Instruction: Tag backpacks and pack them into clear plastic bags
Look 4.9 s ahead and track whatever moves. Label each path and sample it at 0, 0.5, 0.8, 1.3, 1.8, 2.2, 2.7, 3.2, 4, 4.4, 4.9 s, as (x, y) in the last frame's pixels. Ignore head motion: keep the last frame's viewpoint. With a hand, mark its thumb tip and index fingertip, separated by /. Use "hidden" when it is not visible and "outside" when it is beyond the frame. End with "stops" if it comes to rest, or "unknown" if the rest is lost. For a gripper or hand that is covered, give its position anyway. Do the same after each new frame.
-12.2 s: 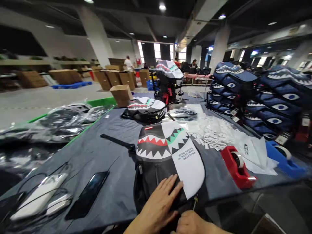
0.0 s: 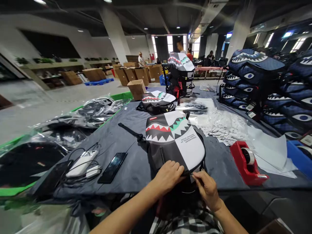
black and white shark-mouth backpack: (175, 148) (172, 147) (170, 149) (169, 147) (169, 147) (171, 147) (173, 148) (175, 148) hidden hidden (166, 152)
translucent white wrapping sheet: hidden hidden hidden hidden hidden hidden hidden hidden (278, 164) (276, 159) (235, 199)
left hand: (183, 176)/(179, 176) (178, 178)/(175, 184) (181, 184)/(178, 192) (203, 185)/(199, 184) (203, 182)/(199, 178) (203, 174)/(202, 176) (199, 192)/(198, 185) (195, 193)/(196, 192) unknown
right hand: (199, 177)/(195, 177) (199, 133)/(200, 136) (201, 142)/(199, 141) (206, 171)/(201, 167) (202, 182)/(200, 174) (203, 174)/(204, 182) unknown

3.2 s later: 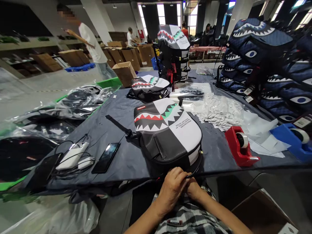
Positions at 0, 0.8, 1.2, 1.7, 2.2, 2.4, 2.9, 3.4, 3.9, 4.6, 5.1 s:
black and white shark-mouth backpack: (168, 135) hidden hidden (157, 139) stops
translucent white wrapping sheet: hidden (268, 146) (267, 141) (226, 179) (179, 200) (161, 192) (165, 200) (166, 200) (178, 195) (175, 183) (176, 184)

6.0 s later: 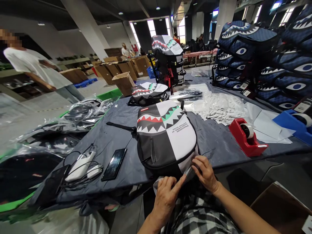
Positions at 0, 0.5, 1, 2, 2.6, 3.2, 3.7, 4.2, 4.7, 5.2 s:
black and white shark-mouth backpack: (167, 138) (166, 138) (167, 139) (160, 129) (162, 132) (161, 133) (162, 136) stops
translucent white wrapping sheet: (185, 175) (184, 180) (182, 179) (167, 154) (171, 152) (175, 161) (175, 169) (179, 170) (176, 171) (178, 167)
left hand: (176, 184)/(184, 175) (176, 184)/(178, 179) (173, 185)/(174, 182) (159, 156)/(150, 157) (156, 160)/(153, 165) (157, 171)/(162, 173) (170, 179)/(167, 177) (169, 175)/(167, 168) (162, 177)/(165, 177) (171, 172)/(170, 169)
right hand: (195, 164)/(193, 161) (195, 171)/(193, 170) (195, 168)/(190, 170) (182, 142)/(189, 142) (182, 149)/(190, 148) (190, 156)/(192, 159) (189, 157)/(185, 162) (187, 163)/(187, 161) (186, 159)/(183, 161) (188, 163)/(185, 165)

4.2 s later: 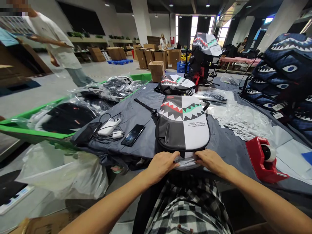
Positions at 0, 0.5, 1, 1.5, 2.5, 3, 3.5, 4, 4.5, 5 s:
translucent white wrapping sheet: (186, 162) (186, 162) (188, 160) (188, 164) (190, 165) (191, 166) (176, 166) stops
left hand: (177, 163)/(176, 157) (173, 161)/(175, 163) (180, 161)/(180, 159) (181, 169)/(182, 168) (178, 170)/(187, 170) (180, 175)/(185, 174) (171, 166)/(167, 167) (165, 156)/(166, 163) (167, 155)/(166, 161) (168, 164)/(172, 162)
right hand: (196, 160)/(195, 158) (197, 156)/(193, 157) (199, 159)/(195, 160) (191, 167)/(191, 165) (203, 155)/(204, 159) (206, 167)/(205, 169) (182, 169)/(182, 167) (183, 168)/(182, 166) (182, 167)/(183, 167) (181, 165)/(184, 168)

